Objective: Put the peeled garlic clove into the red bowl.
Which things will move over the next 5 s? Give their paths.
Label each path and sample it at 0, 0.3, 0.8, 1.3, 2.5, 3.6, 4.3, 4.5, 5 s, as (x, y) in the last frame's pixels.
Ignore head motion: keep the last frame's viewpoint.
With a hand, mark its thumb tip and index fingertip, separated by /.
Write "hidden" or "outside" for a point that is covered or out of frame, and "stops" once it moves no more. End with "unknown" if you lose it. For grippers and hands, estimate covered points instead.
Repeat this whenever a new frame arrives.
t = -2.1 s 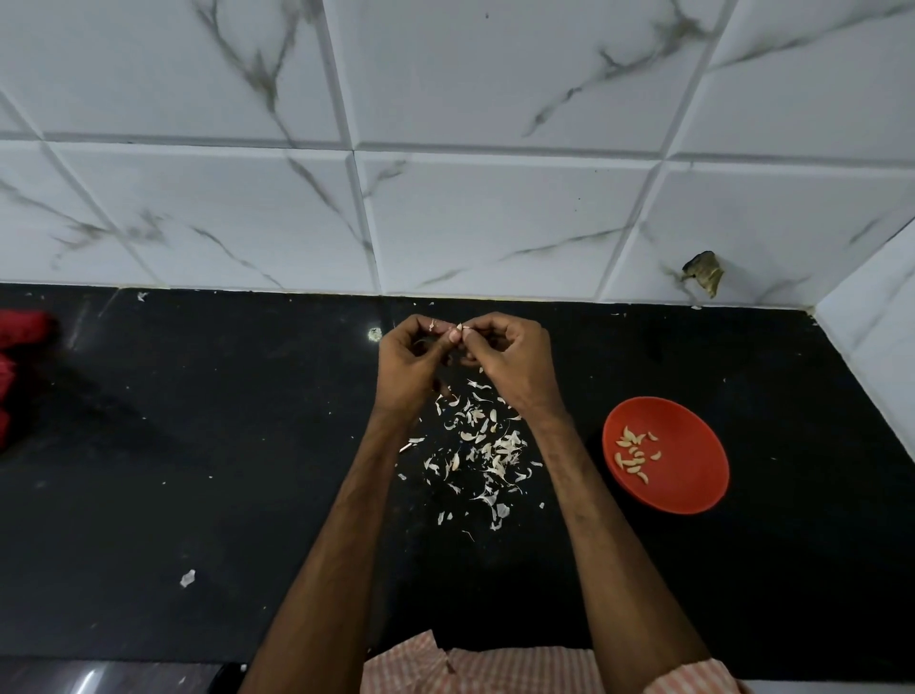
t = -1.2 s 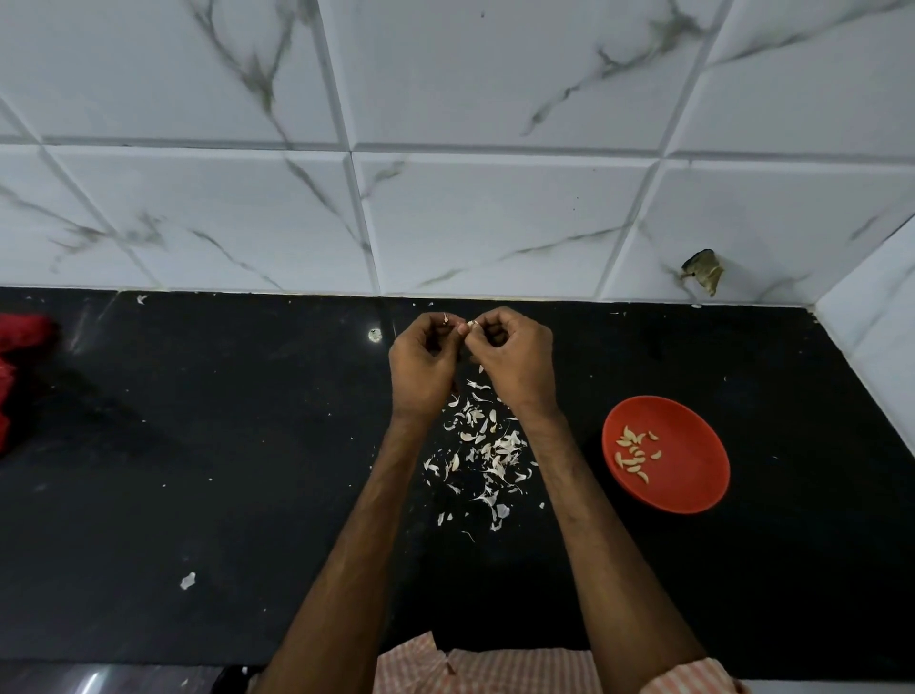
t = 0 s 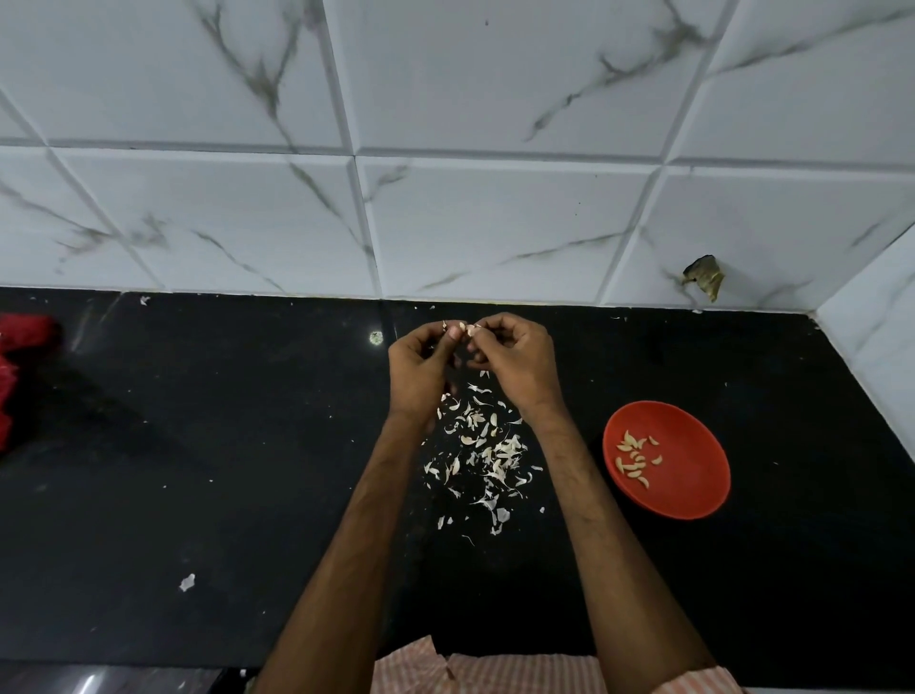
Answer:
small garlic clove: (463, 328) (460, 324) (453, 326) (449, 331) (516, 346) hidden hidden hidden hidden
pale garlic clove: hidden hidden hidden hidden hidden hidden (467, 437) (465, 425) (468, 407)
left hand: (457, 332)/(463, 330) (452, 326)/(468, 333) (450, 322)/(469, 334) (440, 325)/(461, 338) (480, 333)/(496, 355) (432, 447)/(439, 433) (457, 439)/(459, 452) (462, 433)/(461, 451) (470, 417)/(470, 437)
right hand: (474, 333)/(471, 335) (468, 335)/(464, 340) (464, 340)/(460, 345) (473, 364)/(483, 359) (522, 348)/(516, 344) (458, 460)/(454, 445) (472, 440)/(464, 435) (471, 430)/(467, 427) (476, 411)/(473, 408)

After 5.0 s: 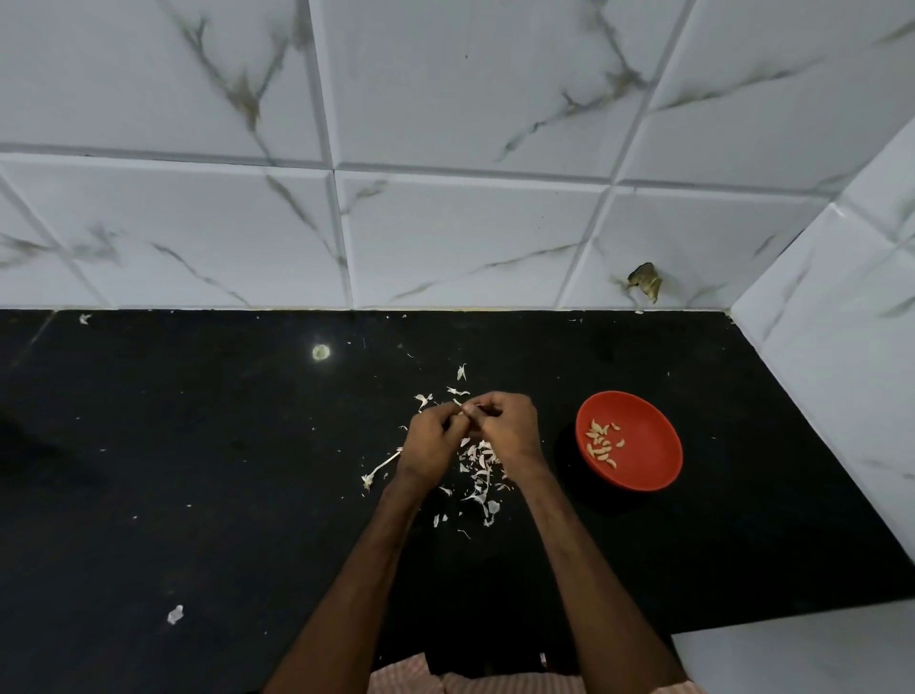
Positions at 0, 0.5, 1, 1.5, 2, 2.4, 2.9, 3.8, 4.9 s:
pale garlic clove: (460, 406) (468, 395) (471, 383) (479, 368) (475, 362) (479, 363) (478, 350) (462, 328) (487, 350)
left hand: (463, 416)/(466, 434) (471, 398)/(471, 420) (470, 385)/(474, 407) (441, 365)/(447, 393) (465, 364)/(468, 366) (468, 361)/(469, 366) (471, 352)/(470, 356) (465, 341)/(475, 348) (484, 350)/(483, 365)
right hand: (468, 410)/(465, 408) (471, 398)/(467, 394) (472, 380)/(465, 375) (489, 361)/(477, 363) (486, 358)/(474, 360) (486, 363)/(479, 362) (484, 347)/(476, 350) (485, 346)/(483, 350) (494, 347)/(496, 352)

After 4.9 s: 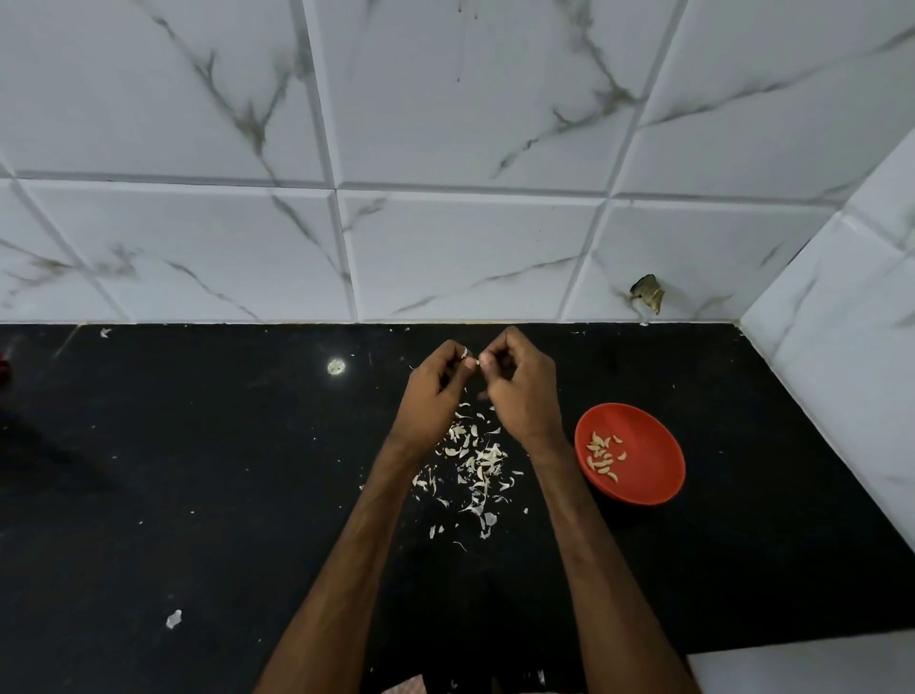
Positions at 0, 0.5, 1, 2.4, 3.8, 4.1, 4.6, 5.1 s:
pale garlic clove: (476, 359) (482, 357) (480, 351) (474, 349) (469, 338) stops
left hand: (473, 359)/(472, 374) (479, 359)/(482, 372) (449, 350)/(453, 372) (465, 347)/(465, 347) (461, 339)/(463, 333) (462, 334)/(466, 317) (464, 340)/(470, 322) (463, 338)/(466, 333)
right hand: (484, 357)/(485, 362) (490, 339)/(489, 382) (489, 347)/(473, 349) (484, 349)/(476, 349) (473, 343)/(470, 349) (479, 337)/(470, 338) (472, 340)/(475, 346) (472, 340)/(477, 346)

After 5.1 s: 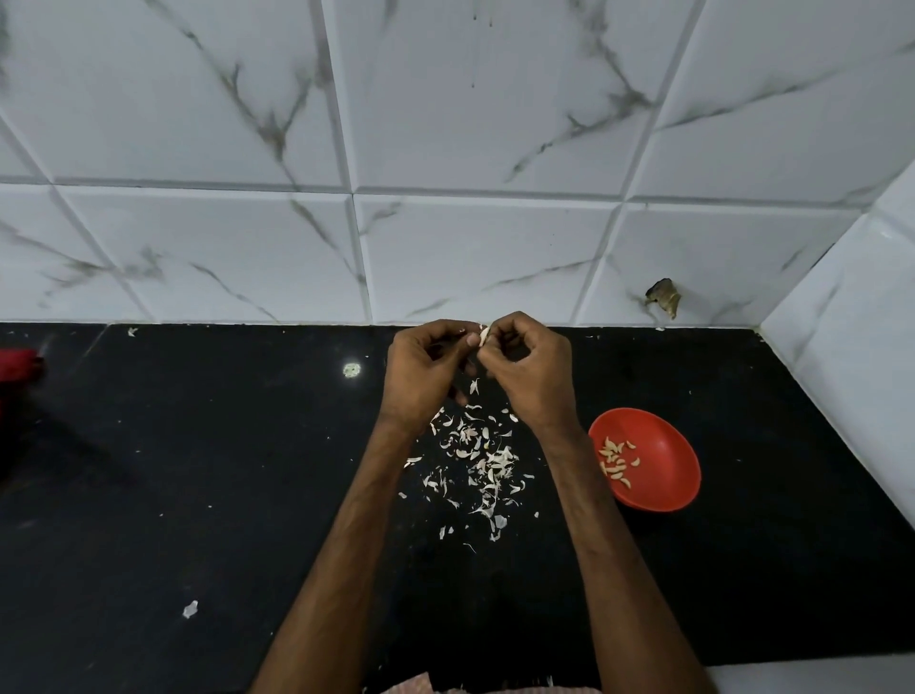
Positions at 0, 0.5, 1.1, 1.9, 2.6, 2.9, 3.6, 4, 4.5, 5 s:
pale garlic clove: (483, 333) (486, 326) (479, 320) (478, 325) (480, 333) (485, 336) (476, 325) (478, 323) (470, 319) (473, 335)
left hand: (474, 339)/(477, 334) (478, 335)/(483, 330) (467, 322)/(468, 322) (473, 326)/(469, 329) (475, 332)/(470, 339) (487, 336)/(480, 343) (474, 329)/(471, 338) (462, 324)/(464, 302) (467, 328)/(461, 330) (468, 343)/(463, 344)
right hand: (483, 342)/(488, 347) (493, 334)/(488, 338) (489, 328)/(490, 321) (482, 334)/(484, 330) (480, 339)/(482, 334) (482, 344)/(483, 337) (480, 334)/(482, 328) (487, 332)/(485, 323) (482, 326)/(477, 330) (478, 341)/(476, 342)

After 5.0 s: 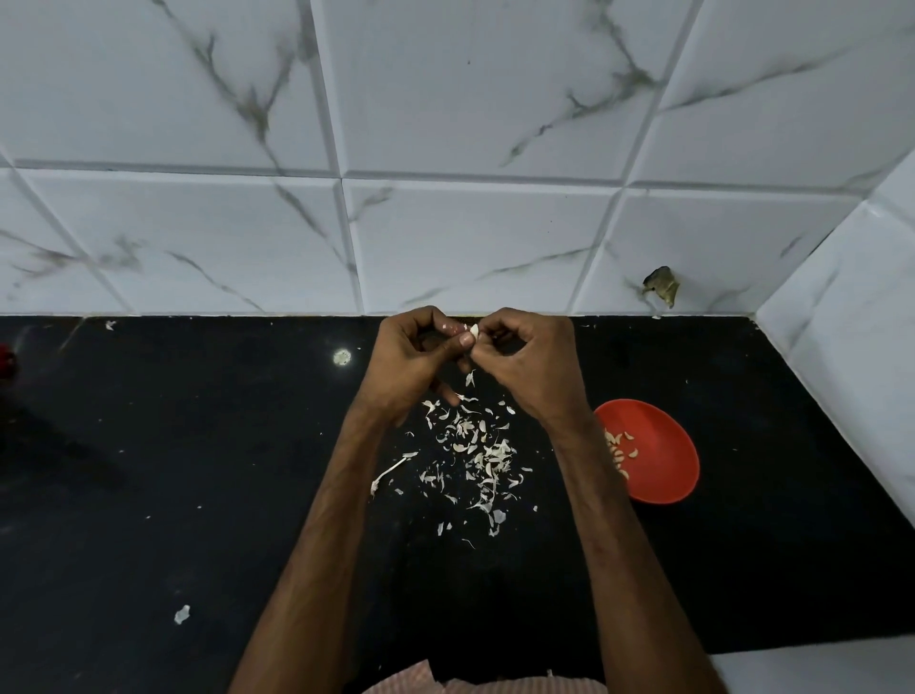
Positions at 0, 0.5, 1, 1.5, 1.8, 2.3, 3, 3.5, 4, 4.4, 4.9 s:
pale garlic clove: (473, 331) (469, 326) (468, 322) (471, 319) (468, 317) (464, 311) (464, 312) (476, 321) (472, 311) (466, 312) (487, 298)
left hand: (468, 339)/(462, 340) (464, 337)/(457, 340) (461, 332)/(455, 333) (466, 325)/(459, 328) (461, 321)/(461, 317) (461, 319)/(456, 319) (460, 318)/(461, 321) (470, 328)/(475, 328) (463, 321)/(472, 322) (456, 314)/(469, 325) (445, 289)/(455, 320)
right hand: (478, 337)/(476, 338) (476, 335)/(473, 337) (472, 332)/(468, 333) (476, 329)/(475, 332) (476, 325)/(477, 329) (473, 323)/(471, 324) (474, 326)/(472, 324) (482, 334)/(482, 333) (488, 317)/(480, 316) (500, 322)/(491, 319) (494, 303)/(495, 288)

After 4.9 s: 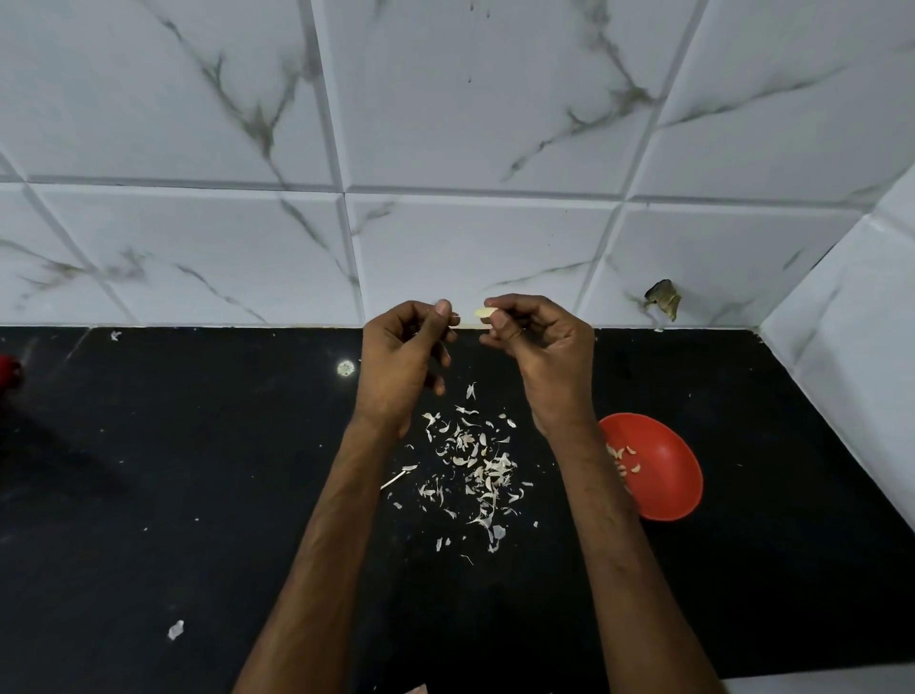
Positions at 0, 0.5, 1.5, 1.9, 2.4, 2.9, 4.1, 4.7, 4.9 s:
pale garlic clove: (485, 312) (477, 303) (474, 316) (472, 297) (448, 280) (469, 298) (472, 317) (476, 303) (476, 302)
left hand: (443, 303)/(453, 333) (466, 309)/(470, 300) (472, 324)/(465, 329) (471, 308)/(477, 299) (443, 282)/(464, 275) (465, 304)/(471, 311) (474, 322)/(478, 318) (472, 300)/(483, 305) (464, 294)/(479, 300)
right hand: (492, 316)/(493, 302) (480, 316)/(484, 309) (480, 325)/(474, 294) (485, 313)/(474, 273) (490, 283)/(477, 284) (474, 301)/(478, 291) (498, 323)/(477, 312) (502, 305)/(484, 298) (502, 302)/(483, 298)

